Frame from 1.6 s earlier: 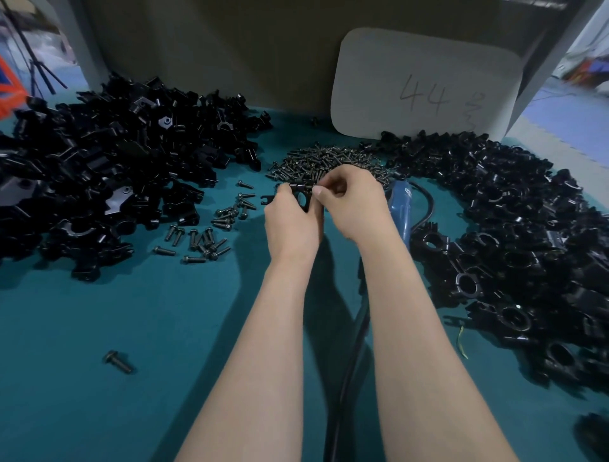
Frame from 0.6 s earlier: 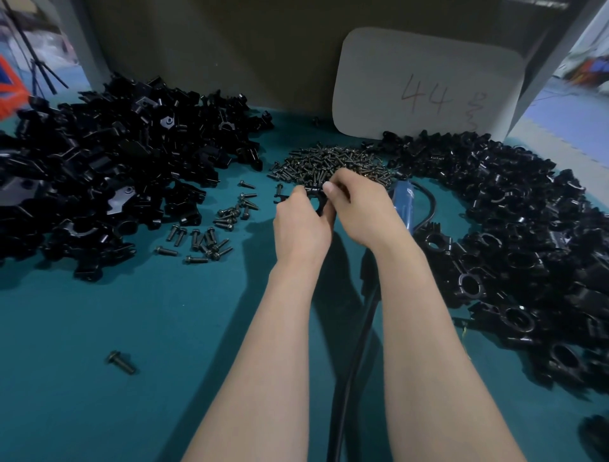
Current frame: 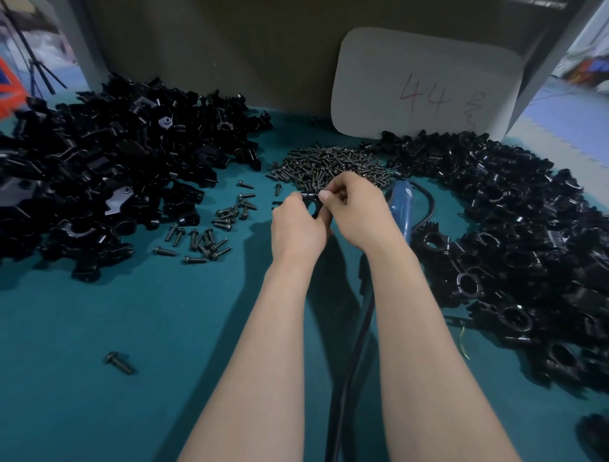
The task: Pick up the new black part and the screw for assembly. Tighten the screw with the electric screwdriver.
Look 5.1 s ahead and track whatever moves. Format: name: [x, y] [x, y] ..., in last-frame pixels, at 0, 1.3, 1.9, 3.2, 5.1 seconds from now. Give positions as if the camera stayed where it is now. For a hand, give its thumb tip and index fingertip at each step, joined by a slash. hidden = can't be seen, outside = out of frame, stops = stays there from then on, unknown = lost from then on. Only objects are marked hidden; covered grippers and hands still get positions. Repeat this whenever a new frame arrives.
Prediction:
black ring clamp: [309, 202] [285, 191] [277, 185] [280, 189] [286, 199]
small metal screw: [317, 196] hidden hidden hidden [294, 191]
left hand: [327, 197]/[312, 206] [295, 179]/[296, 185] [293, 174]/[294, 181] [286, 174]/[290, 183] [295, 198]/[284, 203]
right hand: [322, 187]/[324, 190] [305, 189]/[307, 187] [305, 188]/[299, 186] [342, 170]/[355, 169] unknown

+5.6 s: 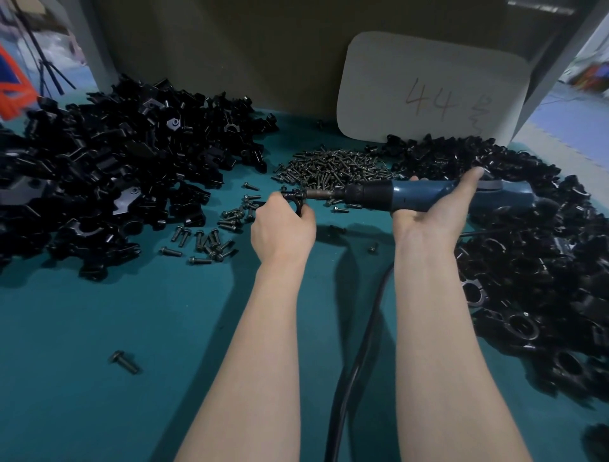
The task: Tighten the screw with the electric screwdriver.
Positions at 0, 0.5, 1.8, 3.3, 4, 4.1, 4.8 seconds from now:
blue electric screwdriver: hidden [422, 195] [421, 190] [432, 174] [426, 161] stops
black ring clamp: [291, 201] [292, 202] [293, 203] [279, 196] [270, 195] stops
left hand: [301, 200]/[289, 207] [303, 202]/[292, 209] [303, 202]/[287, 209] [284, 187]/[288, 196] [281, 182]/[285, 192] stops

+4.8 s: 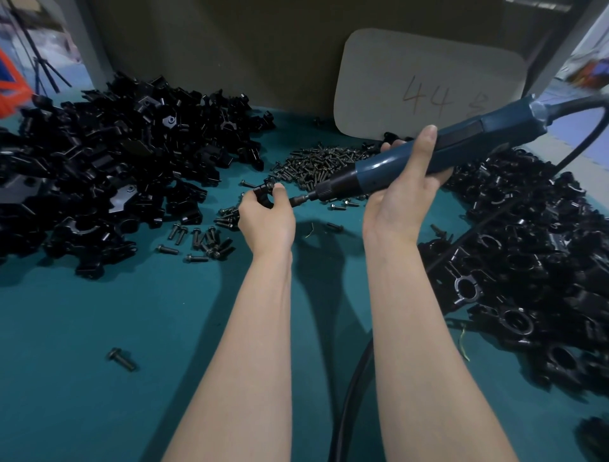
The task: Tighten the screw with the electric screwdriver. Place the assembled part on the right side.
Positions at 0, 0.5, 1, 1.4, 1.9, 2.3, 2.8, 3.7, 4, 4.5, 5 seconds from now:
blue electric screwdriver: [417, 158] [419, 150] [417, 137] [431, 132] [392, 205] [373, 218] [386, 218] stops
black ring clamp: [265, 193] [265, 194] [265, 195] [283, 199] [284, 191] [293, 190] [377, 185] [522, 198] hidden hidden hidden
left hand: [275, 181]/[278, 191] [276, 183]/[280, 193] [272, 190]/[275, 197] [295, 192]/[295, 203] [303, 191]/[291, 180] [305, 193]/[287, 162] [386, 179]/[385, 176] [503, 210]/[517, 194] [296, 152]/[297, 142] [181, 146]/[180, 136] [305, 137]/[311, 129]
right hand: [423, 134]/[436, 137] [418, 125]/[437, 132] [403, 119]/[431, 115] [423, 115]/[424, 105] [372, 184]/[423, 152] [368, 195]/[396, 180] [391, 155]/[381, 166] [549, 196]/[543, 180] [333, 159]/[328, 152] [212, 179]/[208, 182] [311, 122]/[315, 128]

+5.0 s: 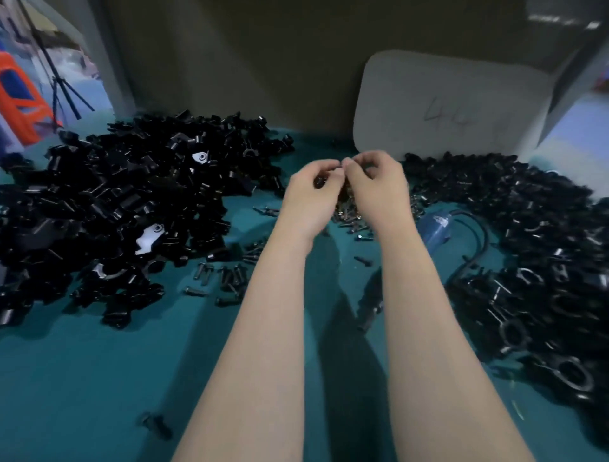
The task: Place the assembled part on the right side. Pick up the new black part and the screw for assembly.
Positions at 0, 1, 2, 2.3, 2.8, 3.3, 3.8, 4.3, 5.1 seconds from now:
black clamp half with bracket: [333, 179] [471, 199] [344, 222] [331, 215] [342, 201] [345, 206] [343, 208] [342, 207] [313, 220]
black curved clamp half: hidden hidden [372, 225] [370, 213] [364, 201] [359, 204] [355, 206] [353, 205] [322, 220]
left hand: [338, 172]/[343, 162] [480, 182]/[469, 188] [334, 208]/[343, 205] [337, 220]/[342, 208] [347, 203]/[356, 194] [365, 208]/[354, 191] [362, 208]/[349, 190] [360, 206]/[347, 192] [324, 216]/[322, 220]
right hand: [344, 157]/[348, 162] [478, 207]/[498, 207] [378, 218]/[375, 187] [379, 205]/[379, 215] [368, 209]/[369, 201] [361, 219]/[363, 205] [359, 226]/[358, 208] [355, 222]/[354, 209] [346, 237]/[351, 217]

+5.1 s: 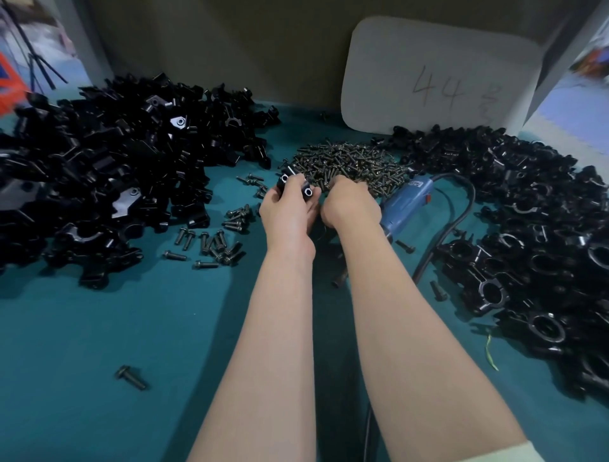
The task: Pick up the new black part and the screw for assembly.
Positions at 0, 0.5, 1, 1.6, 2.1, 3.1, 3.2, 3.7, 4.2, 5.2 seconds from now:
black clamp half with bracket: [292, 185] [290, 187] [288, 186] [316, 187] [310, 190] [307, 190] [291, 186] [308, 188] [304, 178] [293, 180]
black curved clamp half: [302, 185] [300, 187] [297, 180] [325, 185] [319, 190] [314, 184] [298, 180] [315, 186] [313, 176] [301, 174]
small metal screw: hidden hidden [346, 177] [334, 179] [320, 182] hidden hidden hidden hidden hidden
small metal screw: hidden hidden hidden hidden hidden hidden hidden hidden [350, 195] [323, 188]
left hand: [304, 180]/[302, 184] [302, 184]/[301, 188] [301, 177]/[302, 181] [333, 182]/[316, 180] [324, 185]/[315, 191] [320, 177]/[322, 191] [305, 173]/[308, 184] [312, 168]/[323, 173] [305, 156]/[314, 165] [313, 169]/[314, 174]
right hand: [329, 205]/[334, 187] [331, 203]/[340, 194] [348, 180]/[342, 171] [345, 173]/[341, 172] [328, 175]/[320, 172] [337, 183]/[350, 186] [354, 217]/[365, 205] [365, 232]/[360, 224] [357, 200]/[347, 188] [333, 186]/[327, 186]

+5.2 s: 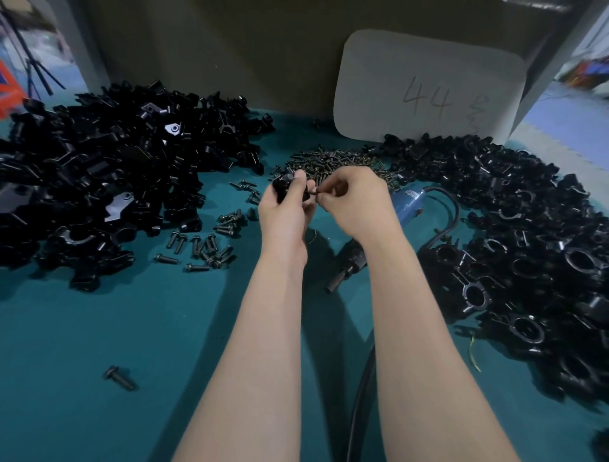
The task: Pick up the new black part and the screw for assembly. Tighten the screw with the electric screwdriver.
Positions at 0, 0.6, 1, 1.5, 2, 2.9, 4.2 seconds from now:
blue electric screwdriver: [401, 211] [401, 211] [401, 211] [401, 211] [382, 236] [404, 184] [410, 195]
black clamp half with bracket: [284, 186] [280, 187] [279, 185] [281, 184] [275, 193] [273, 196] [282, 198]
black curved clamp half: [291, 180] [289, 179] [287, 177] [289, 177] [292, 197] [284, 197] [291, 200]
left hand: [303, 175]/[304, 180] [300, 175]/[300, 184] [299, 174]/[298, 180] [302, 172]/[301, 177] [290, 180]/[282, 192] [289, 194]/[273, 197] [293, 202]/[281, 206]
right hand: [322, 192]/[316, 192] [309, 182]/[309, 185] [303, 177]/[310, 205] [313, 187]/[309, 184] [357, 185]/[389, 176] [420, 158]/[427, 166] [453, 164]/[441, 181]

